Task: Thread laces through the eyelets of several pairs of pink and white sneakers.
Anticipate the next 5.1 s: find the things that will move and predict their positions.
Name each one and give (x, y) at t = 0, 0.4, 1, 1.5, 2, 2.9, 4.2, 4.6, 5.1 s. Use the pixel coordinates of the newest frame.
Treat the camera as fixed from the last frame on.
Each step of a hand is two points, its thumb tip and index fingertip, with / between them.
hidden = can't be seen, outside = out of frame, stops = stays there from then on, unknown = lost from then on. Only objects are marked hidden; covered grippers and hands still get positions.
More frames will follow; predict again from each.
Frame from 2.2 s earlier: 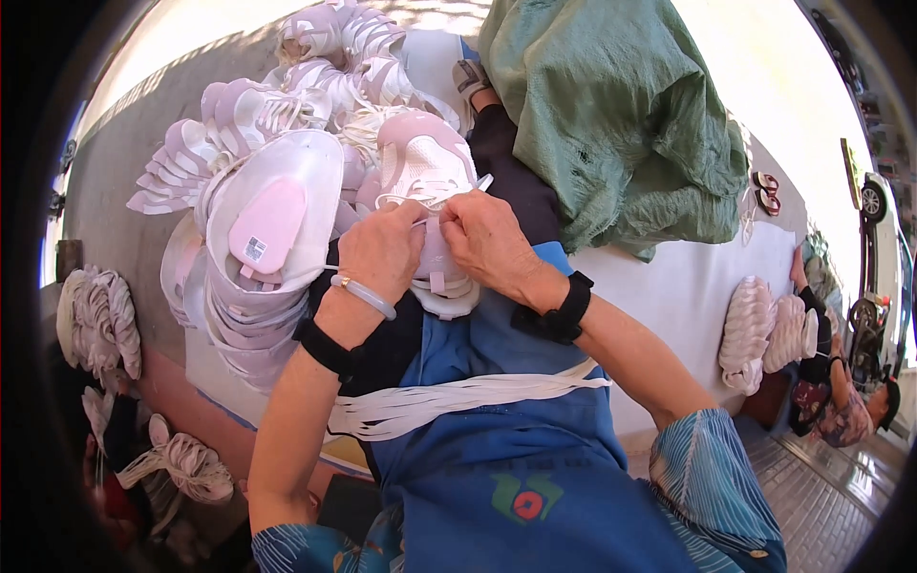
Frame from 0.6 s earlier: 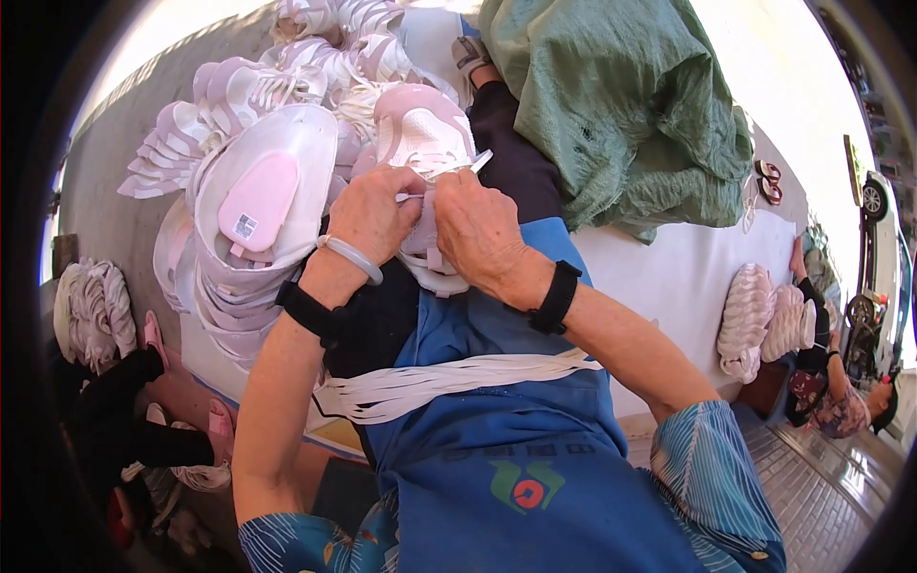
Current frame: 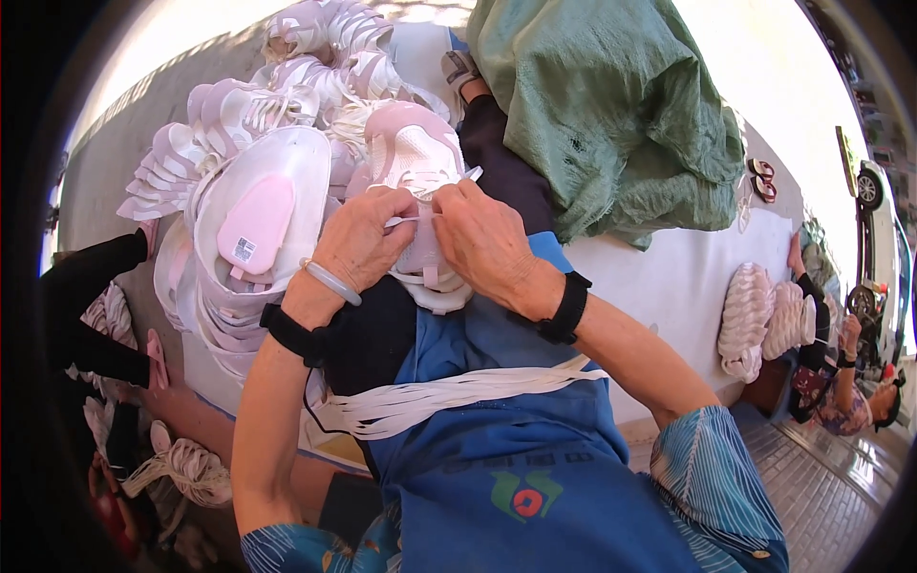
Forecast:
white flat shoelace: (423, 205) (414, 217) (430, 222) (433, 225) (430, 219) (430, 203) (423, 207) stops
left hand: (406, 223)/(403, 214) (350, 266)/(348, 287) (126, 337)/(131, 353) (116, 441)/(118, 444) (162, 313)/(174, 297) (416, 215)/(401, 213) (399, 222)/(393, 218) (411, 218)/(404, 212) (397, 212)/(395, 219)
right hand: (445, 223)/(447, 208) (397, 318)/(394, 299) (533, 267)/(535, 298) (656, 192)/(642, 211) (464, 224)/(474, 221) (460, 219)/(471, 211) (454, 213)/(462, 209) (440, 217)/(452, 216) (467, 213)/(474, 201)

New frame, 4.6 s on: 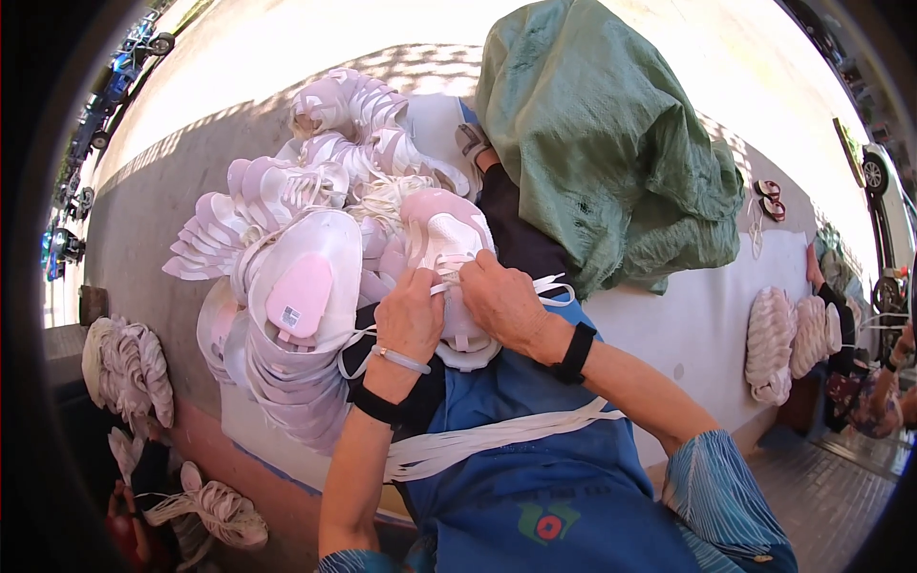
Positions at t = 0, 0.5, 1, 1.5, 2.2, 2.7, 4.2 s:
left hand: (441, 289)/(435, 284) (429, 284)/(427, 289) (438, 289)/(423, 289) (432, 283)/(422, 285) (433, 285)/(419, 283) (429, 281)/(416, 278) (438, 279)/(428, 275)
right hand: (466, 287)/(477, 285) (490, 282)/(495, 270) (471, 289)/(480, 281) (478, 275)/(486, 283) (480, 273)/(489, 280) (471, 286)/(482, 280) (465, 280)/(470, 272)

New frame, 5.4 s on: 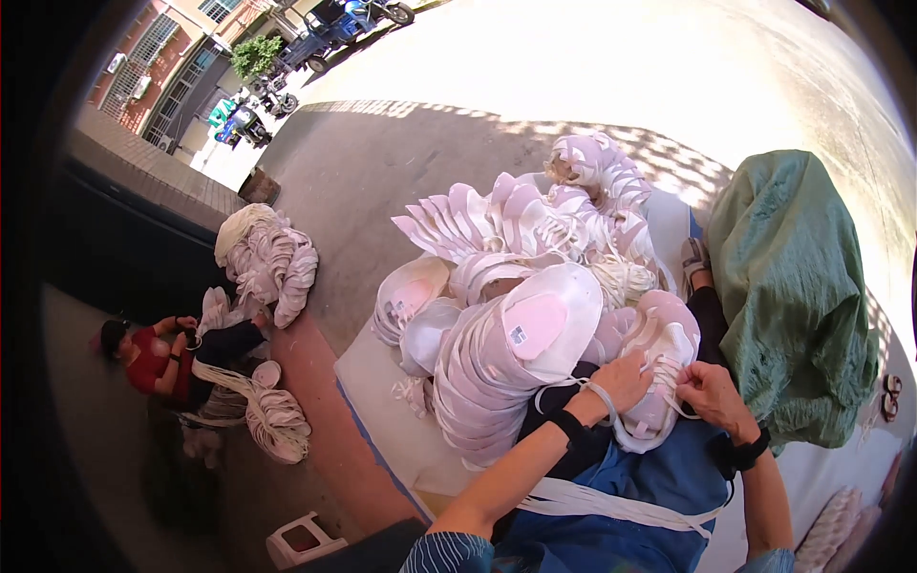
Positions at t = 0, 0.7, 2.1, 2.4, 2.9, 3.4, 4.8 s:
left hand: (649, 371)/(635, 365) (649, 367)/(636, 356) (640, 371)/(635, 366) (642, 363)/(632, 364) (651, 370)/(629, 367) (636, 385)/(636, 374) (639, 379)/(631, 370)
right hand: (679, 390)/(681, 389) (669, 382)/(674, 387) (658, 373)/(663, 369) (665, 384)/(669, 377) (680, 394)/(684, 389) (667, 400)/(678, 390) (657, 407)/(677, 393)

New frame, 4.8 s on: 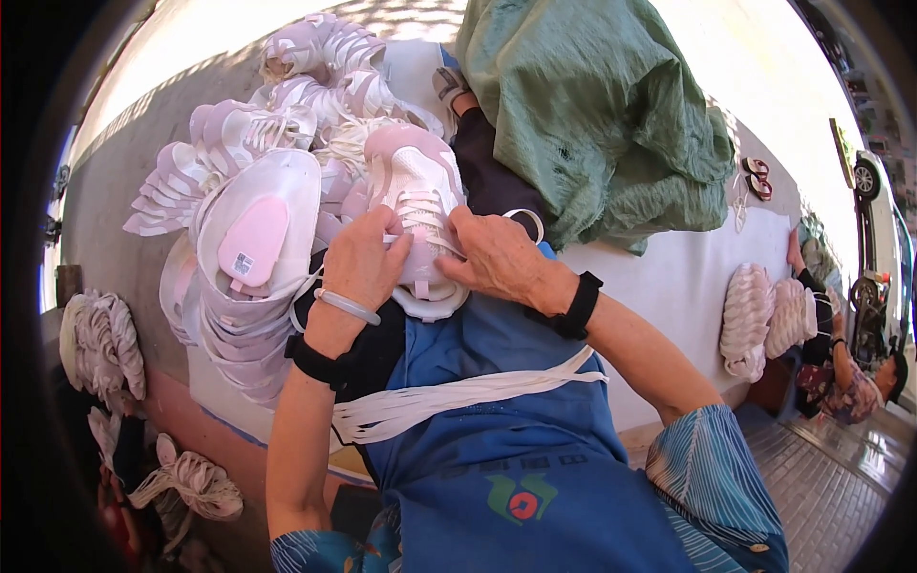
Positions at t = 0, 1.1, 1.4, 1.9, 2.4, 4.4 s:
left hand: (405, 239)/(392, 233) (382, 263)/(395, 248) (341, 255)/(345, 243) (408, 236)/(405, 226) (409, 237)/(405, 228) (381, 281)/(407, 235)
right hand: (445, 260)/(465, 234) (443, 257)/(461, 231) (444, 259)/(445, 234) (440, 241)/(441, 233) (448, 234)/(448, 229) (466, 259)/(475, 251)

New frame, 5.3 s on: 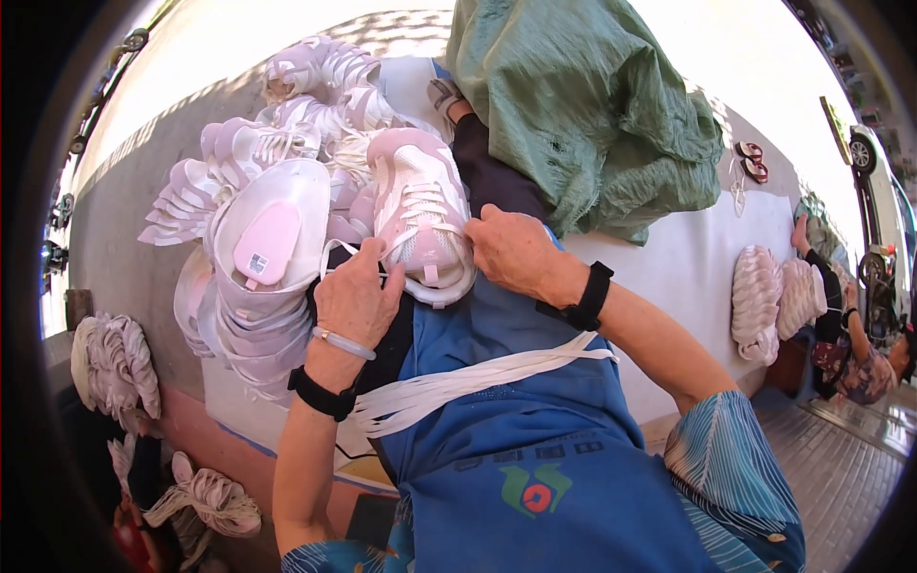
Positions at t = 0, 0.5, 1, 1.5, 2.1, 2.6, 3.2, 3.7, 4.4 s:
left hand: (386, 267)/(380, 247) (369, 250)/(373, 242) (378, 245)/(371, 246) (356, 240)/(354, 244) (378, 250)/(374, 252) (379, 233)/(376, 235) (383, 226)/(378, 230) (386, 222)/(380, 228) (404, 254)/(390, 221)
right hand: (477, 246)/(482, 241) (560, 182)/(558, 181) (690, 120)/(673, 108) (618, 170)/(597, 177) (512, 246)/(511, 240) (482, 229)/(486, 228) (469, 219)/(473, 219) stops

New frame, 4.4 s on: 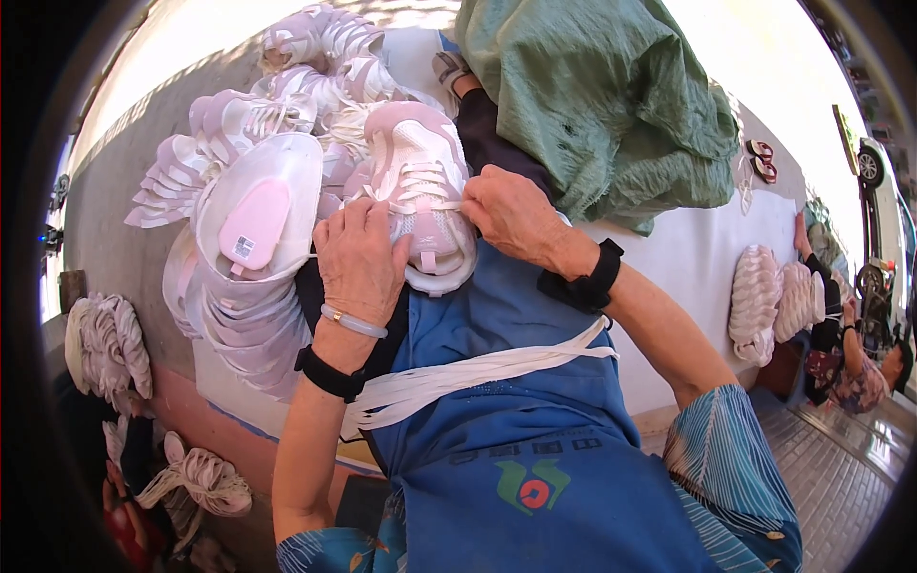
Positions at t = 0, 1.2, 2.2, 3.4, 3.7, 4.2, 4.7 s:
left hand: (401, 240)/(387, 204) (389, 225)/(395, 213) (401, 214)/(397, 213) (387, 222)/(382, 211) (394, 229)/(387, 222) (423, 241)/(455, 249) (423, 258)/(440, 264)
right hand: (468, 206)/(476, 206) (465, 229)/(462, 209) (441, 247)/(443, 232) (418, 232)/(428, 233) (476, 297)/(478, 298) (455, 394)/(462, 393) (443, 261)/(449, 276)

